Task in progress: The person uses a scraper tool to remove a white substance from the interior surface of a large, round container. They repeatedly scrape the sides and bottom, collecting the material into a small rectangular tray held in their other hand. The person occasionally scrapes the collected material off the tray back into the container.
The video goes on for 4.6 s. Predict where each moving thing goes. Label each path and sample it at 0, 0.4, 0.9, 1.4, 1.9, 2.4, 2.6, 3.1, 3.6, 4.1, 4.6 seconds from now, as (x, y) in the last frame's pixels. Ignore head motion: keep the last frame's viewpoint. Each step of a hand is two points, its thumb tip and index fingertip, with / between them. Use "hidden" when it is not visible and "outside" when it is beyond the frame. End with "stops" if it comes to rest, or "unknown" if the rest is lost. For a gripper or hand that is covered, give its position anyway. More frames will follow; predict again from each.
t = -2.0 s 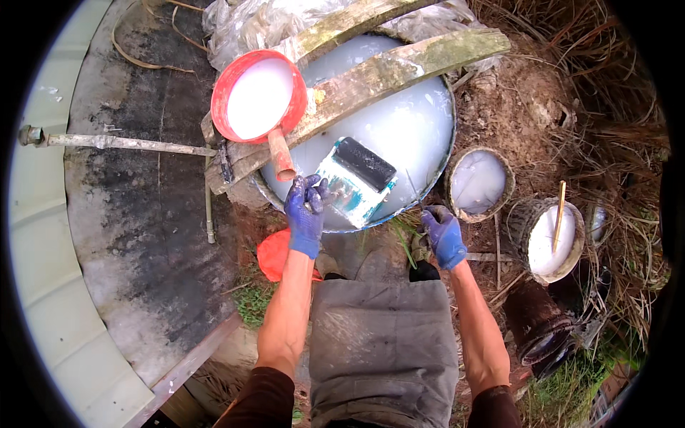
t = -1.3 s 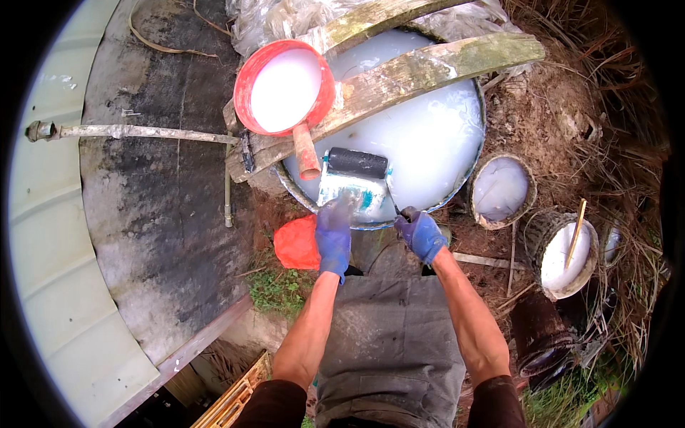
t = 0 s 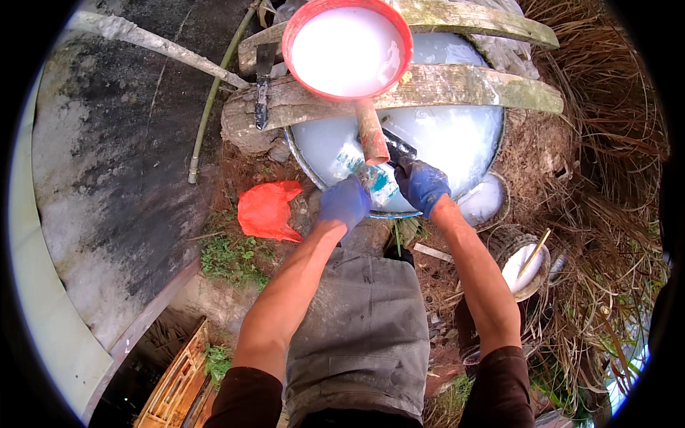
teal glue hopper with black roller: (371, 166) (387, 166) (394, 162) (400, 189) (369, 194) (375, 193) (385, 200) (388, 198) (384, 198) (394, 202) (400, 201)
metal scraper with dark handle: (399, 154) (428, 201) (455, 228) (463, 242) (437, 249) (449, 261) (462, 261) (461, 249) (434, 235) (446, 265) (432, 272)
left hand: (363, 190)/(352, 189) (368, 185)/(352, 192) (384, 201)/(379, 216) (382, 237)/(394, 244) (373, 255)/(388, 259) (391, 250)/(391, 256) (395, 252)/(394, 261) (401, 250)/(396, 255) (397, 249)/(397, 254) (403, 254)/(399, 257) (410, 255)/(404, 256)
right hand: (402, 173)/(407, 173) (435, 211)/(435, 200) (459, 251)/(458, 238) (466, 261)/(465, 247) (447, 276)/(445, 257) (463, 281)/(462, 264) (480, 284)/(478, 265) (481, 262)/(480, 249) (444, 256)/(449, 255) (466, 288)/(466, 269) (457, 293)/(454, 276)

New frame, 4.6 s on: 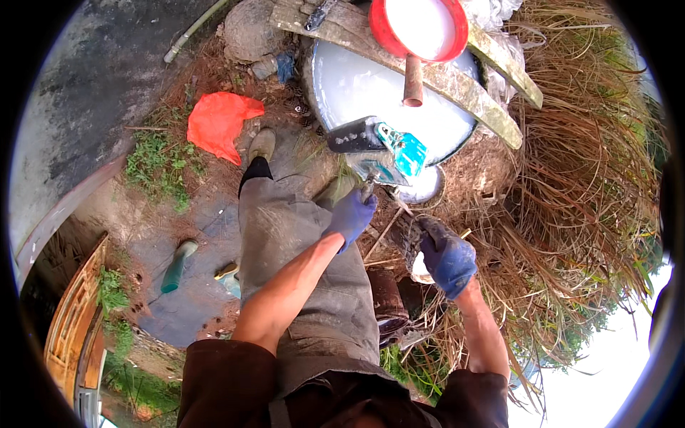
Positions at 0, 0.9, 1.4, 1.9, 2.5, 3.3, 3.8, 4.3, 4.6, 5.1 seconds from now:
teal glue hopper with black roller: (378, 151) (374, 147) (385, 149) (373, 140) (348, 144) (327, 151) (330, 152) (332, 150) (320, 139) (337, 147)
metal scraper with dark handle: (408, 211) (409, 197) (386, 192) (384, 203) (408, 216) (395, 199) (407, 189) (405, 222) (406, 197) (406, 222)
left hand: (371, 199)/(361, 200) (374, 195)/(366, 203) (373, 197)/(368, 202) (371, 193)/(367, 201) (353, 188)/(352, 199) (341, 200)/(339, 197) (346, 201)/(345, 201) (345, 195)/(342, 204) (335, 188)/(333, 193) (350, 189)/(349, 196)
right hand: (426, 234)/(425, 219) (418, 212)/(418, 205) (385, 207)/(388, 203) (390, 219)/(391, 214) (409, 240)/(410, 225) (395, 220)/(392, 213) (409, 212)/(406, 204) (407, 256)/(411, 240) (405, 236)/(407, 219) (410, 251)/(409, 234)

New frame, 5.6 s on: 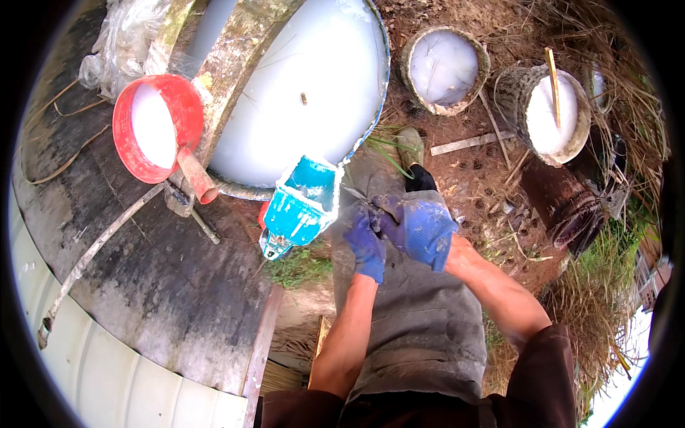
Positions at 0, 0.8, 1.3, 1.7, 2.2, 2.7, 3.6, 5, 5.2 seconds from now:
teal glue hopper with black roller: (302, 205) (275, 228) (283, 227) (286, 232) (273, 236) (267, 241) (257, 231) (240, 218) (241, 218)
metal scraper with dark handle: (366, 200) (328, 194) (336, 198) (316, 216) (296, 221) (311, 201) (358, 159) (306, 209) (308, 208)
left hand: (363, 214)/(363, 206) (328, 215)/(341, 226) (335, 207)/(350, 196) (332, 210)/(345, 200) (325, 220)/(340, 215) (297, 240)/(304, 247) (251, 257)/(274, 256) (217, 214)/(236, 212) (218, 212)/(238, 218)
right hand: (378, 218)/(384, 213) (345, 203)/(345, 194) (352, 204)/(354, 209) (321, 217)/(333, 221) (305, 227)/(317, 226) (328, 216)/(327, 197) (383, 168)/(381, 153) (332, 230)/(320, 208) (334, 231)/(322, 211)

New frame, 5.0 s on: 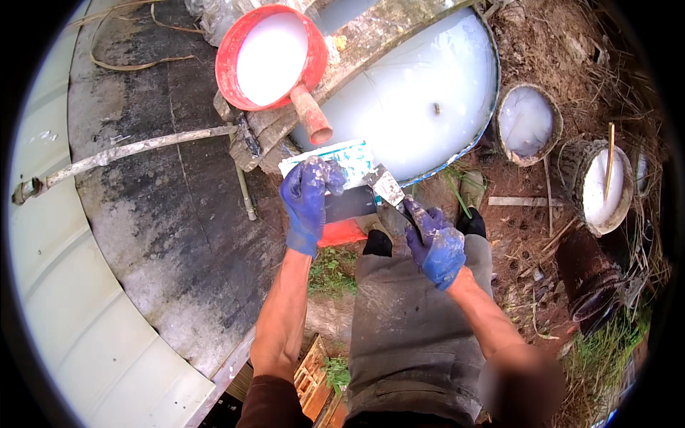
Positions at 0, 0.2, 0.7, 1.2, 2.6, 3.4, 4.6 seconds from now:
teal glue hopper with black roller: (336, 177) (338, 176) (341, 179) (354, 178) (350, 193) (331, 204) (331, 200)
metal scraper with dark handle: (395, 199) (395, 200) (374, 163) (400, 187) (402, 211) (372, 192) (441, 135)
left hand: (315, 161)/(332, 170) (318, 160)/(333, 177) (313, 144)/(328, 165) (319, 158)/(335, 182) (361, 236)/(367, 243) (380, 247)/(374, 245) (384, 252)/(373, 257)
right hand: (412, 229)/(411, 202) (411, 232)/(410, 206) (387, 192)/(390, 165) (419, 212)/(415, 195) (417, 241)/(418, 216) (397, 229)/(398, 204) (457, 158)/(456, 141)

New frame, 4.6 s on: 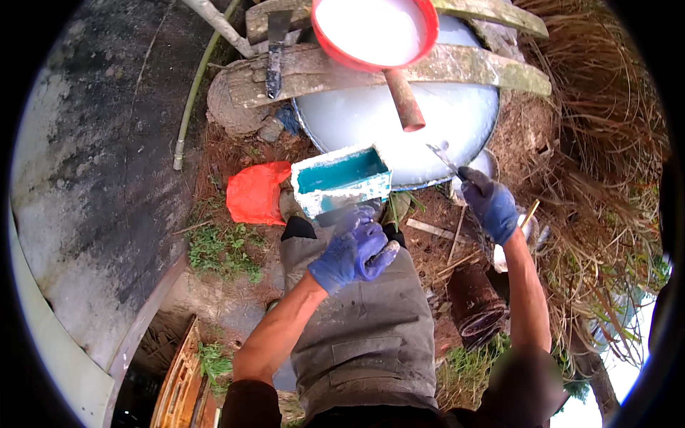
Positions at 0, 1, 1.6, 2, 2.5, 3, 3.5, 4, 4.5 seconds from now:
teal glue hopper with black roller: (341, 185) (340, 183) (341, 188) (335, 193) (319, 198) (328, 200) (359, 200) (357, 206) (361, 206)
metal scraper with dark handle: (452, 167) (401, 189) (403, 211) (381, 201) (335, 186) (322, 187) (367, 192) (354, 183) (360, 194)
left hand: (392, 248)/(377, 252) (344, 245)/(327, 221) (350, 232)/(350, 236) (343, 238)/(347, 241) (335, 238)/(349, 244) (347, 238)/(362, 249) (378, 243)/(388, 251) (386, 231)/(395, 246) (387, 234)/(397, 250)
right hand: (461, 189)/(459, 176) (411, 201)/(405, 187) (415, 235)/(410, 218) (393, 220)/(386, 207) (350, 205)/(355, 204) (337, 209)/(345, 206) (380, 209)/(389, 209) (367, 203)/(372, 198) (366, 203)/(377, 200)

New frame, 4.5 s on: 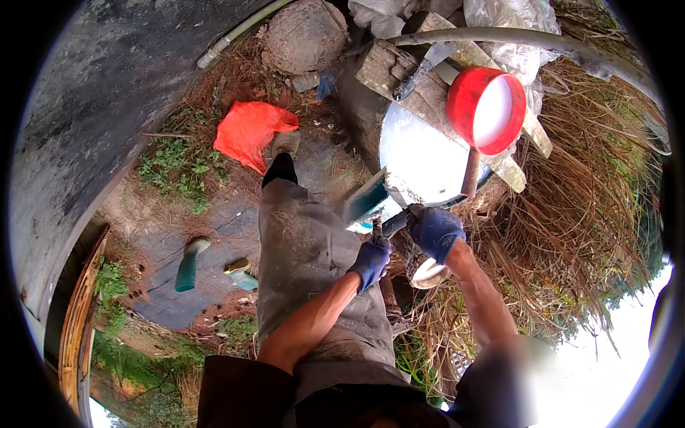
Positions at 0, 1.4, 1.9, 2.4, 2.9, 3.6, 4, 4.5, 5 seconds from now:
metal scraper with dark handle: (405, 207) (409, 199) (412, 194) (414, 205) (421, 175) (418, 210) (415, 216) (404, 209) (405, 212)
left hand: (388, 235)/(391, 250) (384, 242)/(382, 252) (382, 241)/(381, 253) (377, 242)/(375, 254) (375, 241)/(374, 251) (379, 242)/(379, 253) (379, 240)/(379, 252) stops
right hand: (411, 217)/(413, 216) (412, 216)/(413, 214) (417, 209)/(418, 211) (417, 212)/(418, 213) (428, 182)/(426, 186) (420, 228)/(417, 218) (422, 234)/(420, 225) (414, 228)/(411, 216) (413, 233)/(411, 219)

